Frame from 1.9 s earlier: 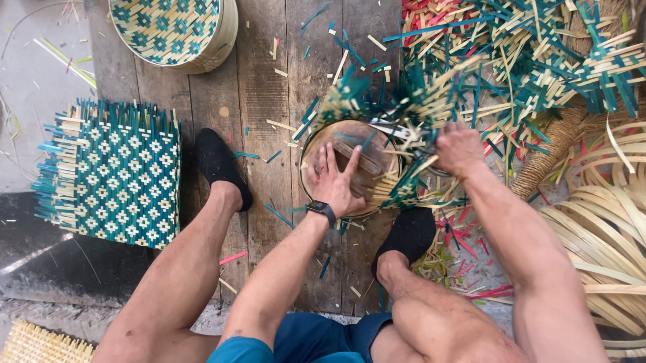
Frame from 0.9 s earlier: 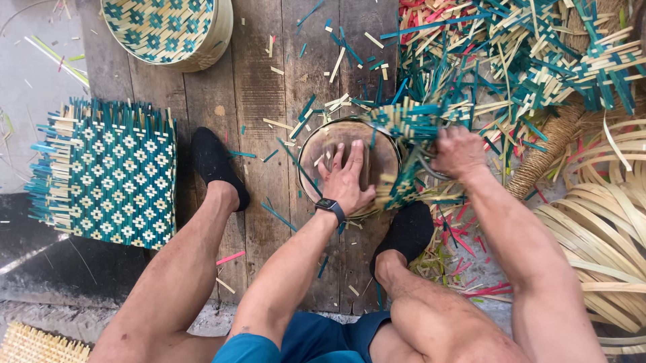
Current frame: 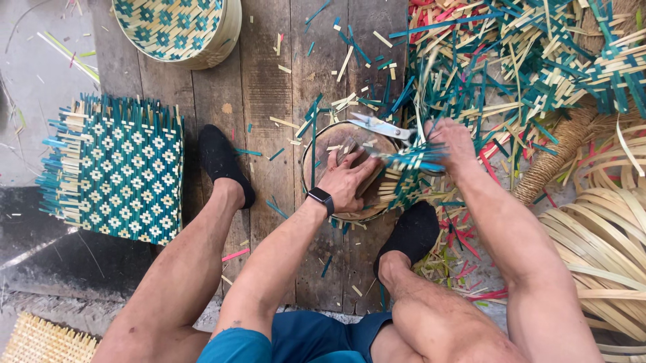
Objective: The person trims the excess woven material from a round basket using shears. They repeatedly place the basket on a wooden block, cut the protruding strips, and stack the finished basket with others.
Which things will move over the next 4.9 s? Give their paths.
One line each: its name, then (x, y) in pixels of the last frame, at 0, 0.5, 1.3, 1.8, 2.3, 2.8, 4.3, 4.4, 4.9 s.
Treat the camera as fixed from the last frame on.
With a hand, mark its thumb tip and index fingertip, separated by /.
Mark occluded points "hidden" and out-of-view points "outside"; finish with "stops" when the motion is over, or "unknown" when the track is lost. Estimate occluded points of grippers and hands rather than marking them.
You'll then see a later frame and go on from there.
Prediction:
metal shears: (404, 134) (545, 142) (531, 50) (462, 145) stops
round wooden block: (350, 169) (351, 159) (352, 159) (359, 157) (360, 164) (359, 166) (394, 150) (405, 161) (381, 157)
round woven basket: (350, 171) (351, 159) (358, 158) (366, 153) (367, 159) (363, 164) (381, 132) (356, 137) (303, 139)
ragged woven offcut: (416, 161) (493, 100) (497, 30) (473, 32) stops
left hand: (360, 202)/(376, 157) (378, 165)/(339, 131) (377, 175)/(341, 136) (362, 113)/(356, 95) (381, 119)/(380, 112) (325, 138)/(319, 133) (355, 168)/(346, 140) (322, 142)/(321, 130) (232, 109)/(251, 120)
right hand: (428, 136)/(433, 133) (533, 154)/(568, 158) (521, 62)/(558, 64) (457, 176)/(478, 161) (404, 159)/(408, 163) (400, 183)/(400, 181) (405, 152)/(387, 146) (439, 158)/(411, 147) (416, 167)/(386, 161)

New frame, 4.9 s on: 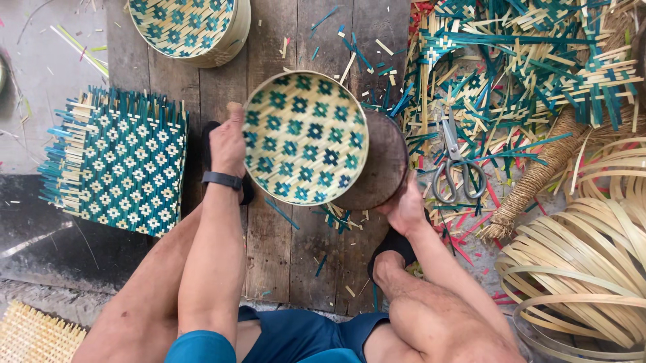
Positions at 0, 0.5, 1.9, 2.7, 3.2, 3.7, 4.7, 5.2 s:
round wooden block: (378, 161) hidden (362, 161) (362, 161) (362, 161) (362, 161) hidden hidden
round woven basket: (305, 138) (358, 152) (181, 10) (201, 13) stops
teal patterned woven mat: (121, 163) (121, 163) (121, 163) (115, 163) (119, 161) (119, 164) (362, 144) (364, 141)
left hand: (236, 107)/(254, 119) (346, 123)/(333, 111) (208, 63)/(211, 43) (180, 170)/(166, 167) (180, 179)/(149, 171) (177, 186)/(167, 186) (349, 218)/(356, 198) (309, 149)/(303, 144)
right hand: (412, 172)/(383, 166) (397, 204)/(405, 191) (397, 203)/(404, 195) (396, 201)/(403, 193) (402, 201)/(407, 192) (403, 201)/(406, 195) (417, 164)/(418, 154) (424, 160)/(430, 149)

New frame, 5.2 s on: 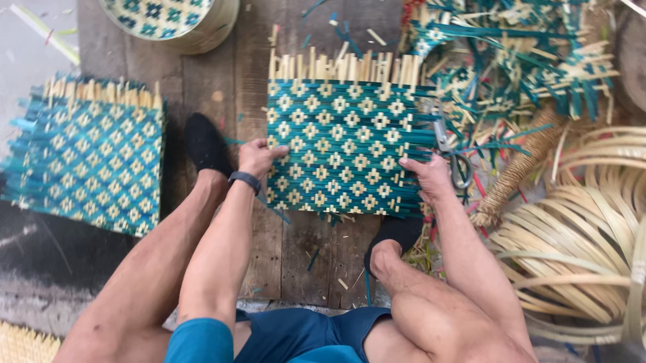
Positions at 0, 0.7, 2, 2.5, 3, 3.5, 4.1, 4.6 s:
thin bamboo hoop: hidden outside (351, 149) (342, 143) (340, 144) (337, 149) (334, 151) (339, 155)
left hand: (287, 149)/(280, 144) (278, 131)/(242, 115) (266, 121)/(275, 137) (291, 143)/(284, 132) (285, 145)/(279, 136) (287, 147)/(279, 139) (284, 152)/(277, 144) (287, 154)/(280, 146)
right hand: (404, 162)/(409, 151) outside (439, 130)/(425, 132) (394, 142)/(398, 134) (391, 149)/(396, 144) (391, 147)/(395, 143) (388, 151)/(394, 145) (384, 158)/(397, 145)

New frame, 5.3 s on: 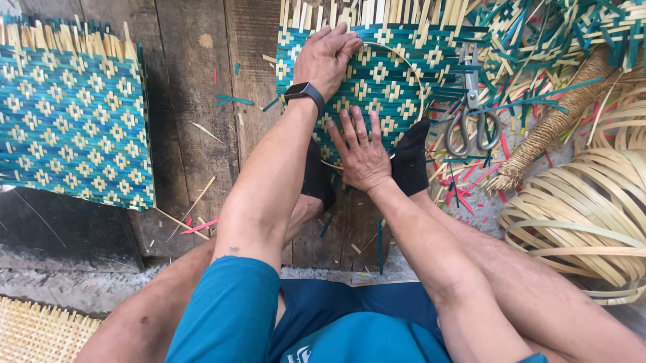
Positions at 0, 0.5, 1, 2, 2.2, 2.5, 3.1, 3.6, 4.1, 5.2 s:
teal patterned woven mat: (363, 89) (365, 94) (364, 96) (354, 111) (354, 110) (355, 110) (357, 113) (352, 117) (349, 114) (356, 108)
thin bamboo hoop: (365, 104) (364, 109) (364, 113) (352, 114) (352, 113) (354, 111) (356, 115) (352, 119) (351, 115) (355, 114)
left hand: (358, 43)/(354, 32) (358, 45)/(355, 38) (362, 44)/(360, 32) (358, 41)/(344, 51) (358, 42)/(345, 50) (359, 41)/(343, 53) (357, 43)/(334, 25) (301, 77)/(297, 89) (294, 93)/(291, 104) (311, 105)/(298, 95)
right hand: (344, 160)/(332, 122) (334, 173)/(333, 125) (325, 166)/(328, 128) (401, 43)/(400, 57) (402, 50)/(403, 64) (408, 52)/(403, 68) (380, 24)/(373, 32) (309, 58)/(339, 61) (299, 70)/(315, 68) (341, 175)/(331, 137)

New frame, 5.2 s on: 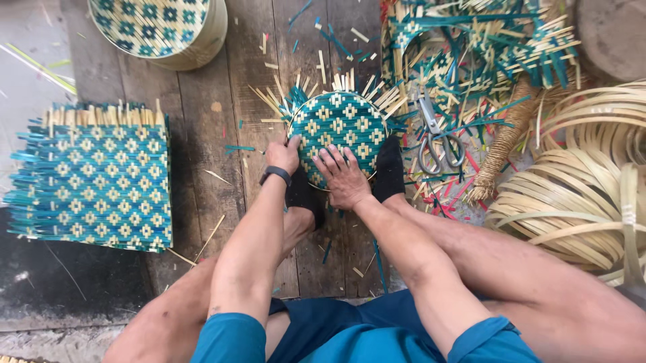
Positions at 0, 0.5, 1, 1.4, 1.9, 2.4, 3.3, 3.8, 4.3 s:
metal shears: (434, 134) (434, 134) (434, 134) (434, 134) (434, 134) (434, 134) (434, 134) (425, 120) (437, 160)
round wooden block: hidden hidden hidden (347, 108) (346, 115) (354, 121) (374, 107) (350, 97) (353, 105)
teal patterned woven mat: (338, 136) (346, 127) (334, 129) (356, 105) (352, 115) (354, 116) (373, 104) (346, 99) (346, 108)
thin bamboo hoop: (338, 141) (346, 127) (335, 129) hidden hidden hidden hidden hidden hidden
left hand: (300, 137)/(290, 132) (286, 147)/(265, 138) (282, 111)/(284, 121) (268, 107)/(290, 111) (297, 112)/(281, 106) (294, 121)/(280, 114) (375, 139)/(372, 87) (368, 118)/(340, 70) (374, 118)/(329, 81)
right hand: (330, 190)/(316, 156) (470, 123)/(486, 97) (370, 125)/(380, 124) (434, 92)/(412, 93) (332, 135)/(377, 83) (339, 142)/(369, 85) (458, 106)/(457, 107) (431, 148)/(444, 130) (429, 173)/(444, 165)

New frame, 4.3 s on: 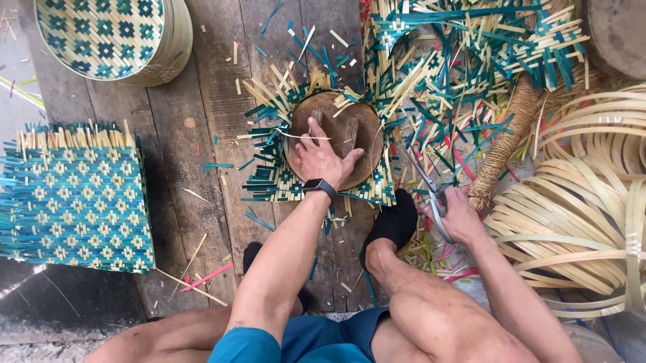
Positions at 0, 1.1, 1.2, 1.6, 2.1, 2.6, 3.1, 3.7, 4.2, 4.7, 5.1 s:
metal shears: (432, 192) (406, 150) (387, 132) (399, 152) (418, 152) (412, 148) (406, 151) (402, 155) (416, 152) (420, 120) (417, 162)
round wooden block: (335, 140) (337, 144) (334, 146) (336, 149) (337, 154) (336, 159) (335, 158) (334, 159) (334, 159) (332, 159) (347, 172)
teal patterned woven mat: (328, 143) (329, 146) (327, 148) (327, 151) (328, 155) (330, 154) (327, 151) (327, 152) (327, 152) (333, 148) (353, 162)
left hand: (359, 153)/(307, 117) (351, 169)/(321, 115) (352, 169)/(319, 115) (348, 175)/(325, 118) (347, 179)/(329, 122) (335, 190)/(346, 134) (353, 182)/(336, 132) (355, 193)/(341, 138) (352, 194)/(342, 139) (319, 122)/(293, 100) (345, 150)/(339, 114)
right hand: (423, 207)/(441, 196) (403, 161)/(425, 142) (392, 151)/(421, 138) (395, 165)/(403, 161) (415, 170)/(438, 151) (414, 160)/(433, 156) (416, 155)/(425, 148) (403, 152)/(420, 140) (416, 167)/(418, 150) (427, 165)/(446, 142) (392, 111)/(384, 116)

